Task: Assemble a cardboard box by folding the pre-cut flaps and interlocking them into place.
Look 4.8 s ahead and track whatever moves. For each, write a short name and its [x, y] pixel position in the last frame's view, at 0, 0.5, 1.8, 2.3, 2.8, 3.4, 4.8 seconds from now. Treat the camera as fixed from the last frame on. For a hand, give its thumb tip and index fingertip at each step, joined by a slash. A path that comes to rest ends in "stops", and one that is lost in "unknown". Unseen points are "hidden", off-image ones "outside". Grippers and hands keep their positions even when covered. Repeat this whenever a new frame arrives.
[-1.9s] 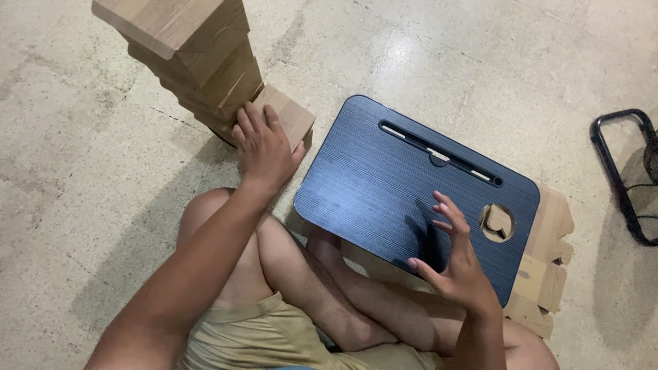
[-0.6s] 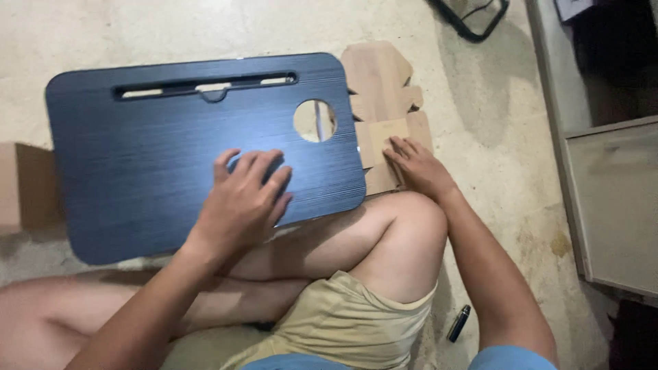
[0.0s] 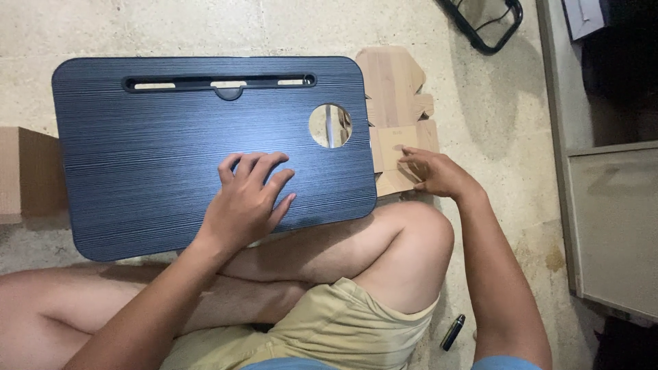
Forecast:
die-cut wood-print cardboard box blank: [397, 132] [397, 126] [397, 134] [371, 53] [214, 152] [199, 157] [194, 154]
left hand: [289, 196]/[291, 175] [289, 197]/[290, 176] [289, 199]/[290, 176] [218, 161]/[231, 150] [161, 150]/[114, 119] [253, 191]/[250, 149] [259, 182]/[266, 152]
right hand: [415, 190]/[397, 161] [420, 143]/[431, 121] [425, 106]/[440, 95] [364, 160]/[353, 161] [168, 232]/[168, 233] [320, 232]/[300, 168] [293, 184]/[311, 159]

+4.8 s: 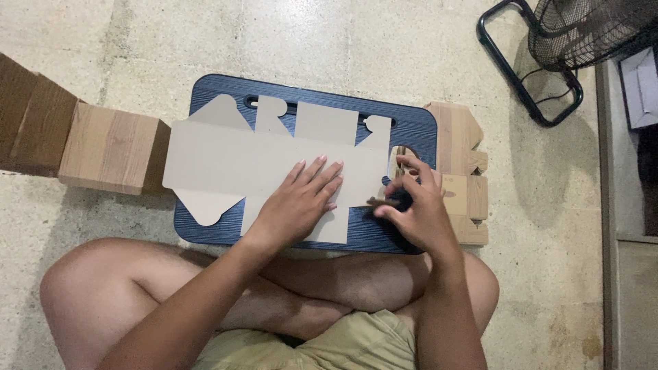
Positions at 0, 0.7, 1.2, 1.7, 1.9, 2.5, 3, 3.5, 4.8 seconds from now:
left hand: [335, 203]/[344, 178] [330, 204]/[346, 186] [335, 209]/[350, 188] [292, 198]/[307, 180] [291, 199]/[308, 179] [292, 197]/[306, 176] [287, 189]/[298, 154] [284, 191]/[297, 163] [289, 193]/[295, 161]
right hand: [367, 210]/[386, 192] [365, 156]/[391, 118] [392, 176]/[379, 155] [378, 177]/[372, 165] [366, 187]/[368, 172] [324, 254]/[312, 218] [333, 198]/[332, 172] [329, 197]/[332, 170] [325, 197]/[330, 178]

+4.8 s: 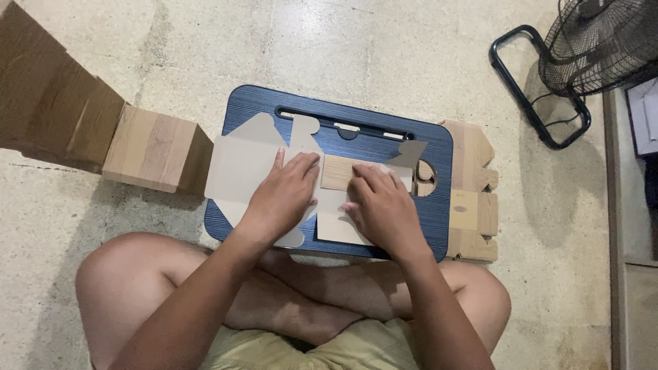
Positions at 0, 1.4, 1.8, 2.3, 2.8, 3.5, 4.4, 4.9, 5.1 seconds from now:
die-cut wood-print cardboard box blank: [317, 180] [318, 188] [319, 191] [320, 190] [320, 189] [324, 187] stops
left hand: [312, 198]/[319, 169] [287, 197]/[291, 168] [288, 198]/[291, 172] [289, 196]/[292, 171] [283, 189]/[292, 169] [237, 199]/[243, 196] stops
right hand: [345, 204]/[350, 186] [308, 193]/[310, 174] [310, 220]/[305, 183] [303, 239]/[298, 217] [312, 203]/[319, 170] [277, 159]/[270, 113] [259, 205]/[258, 176] [245, 236]/[253, 212] [271, 203]/[273, 182]

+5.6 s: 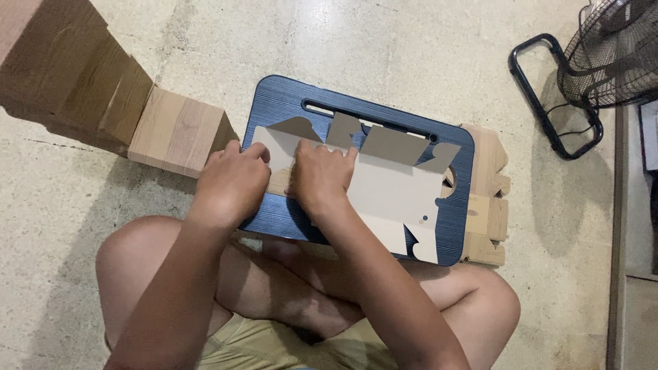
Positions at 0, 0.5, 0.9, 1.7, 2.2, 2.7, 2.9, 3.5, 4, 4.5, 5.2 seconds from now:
die-cut wood-print cardboard box blank: [345, 184] [346, 181] [361, 181] [380, 185] [380, 185] [379, 183] [381, 183] [365, 180] [336, 173] [328, 173] [322, 177]
left hand: [253, 180]/[259, 182] [286, 162]/[247, 140] [299, 150]/[264, 129] [362, 218]/[360, 196] [356, 206]/[359, 168] [379, 213]/[361, 150] [385, 239]/[351, 146] [301, 185]/[287, 138] [273, 171]/[252, 124] [275, 169]/[225, 117] [371, 187]/[376, 158]
right hand: [301, 179]/[306, 157] [369, 226]/[381, 188] [363, 230]/[372, 195] [366, 227]/[395, 181] [366, 230]/[375, 196] [416, 211]/[452, 193] [404, 217]/[452, 192] [422, 209]/[435, 189] [359, 226]/[373, 194] [374, 221]/[380, 173] [378, 205]/[393, 156]

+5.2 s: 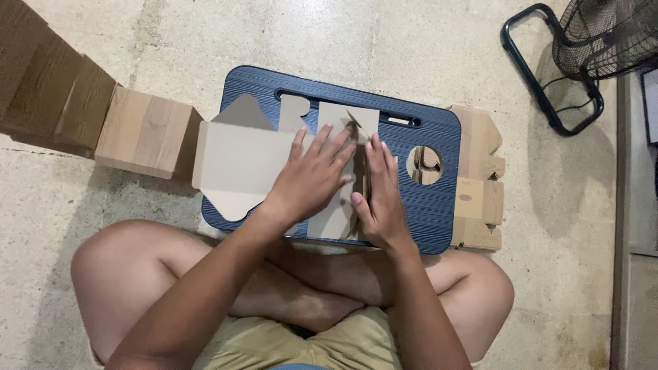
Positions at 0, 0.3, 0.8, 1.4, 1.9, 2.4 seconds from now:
die-cut wood-print cardboard box blank: [296, 170] [293, 170] [296, 171] [317, 174] [321, 172] [296, 172]
left hand: [348, 177]/[353, 146] [327, 164]/[343, 147] [281, 190]/[292, 151] [309, 193]/[322, 160] [320, 188]/[324, 154] [266, 131]/[275, 137]
right hand: [353, 195]/[368, 143] [330, 204]/[343, 153] [326, 198]/[337, 156] [371, 190]/[399, 162] [367, 208]/[362, 169] [289, 223]/[311, 163]

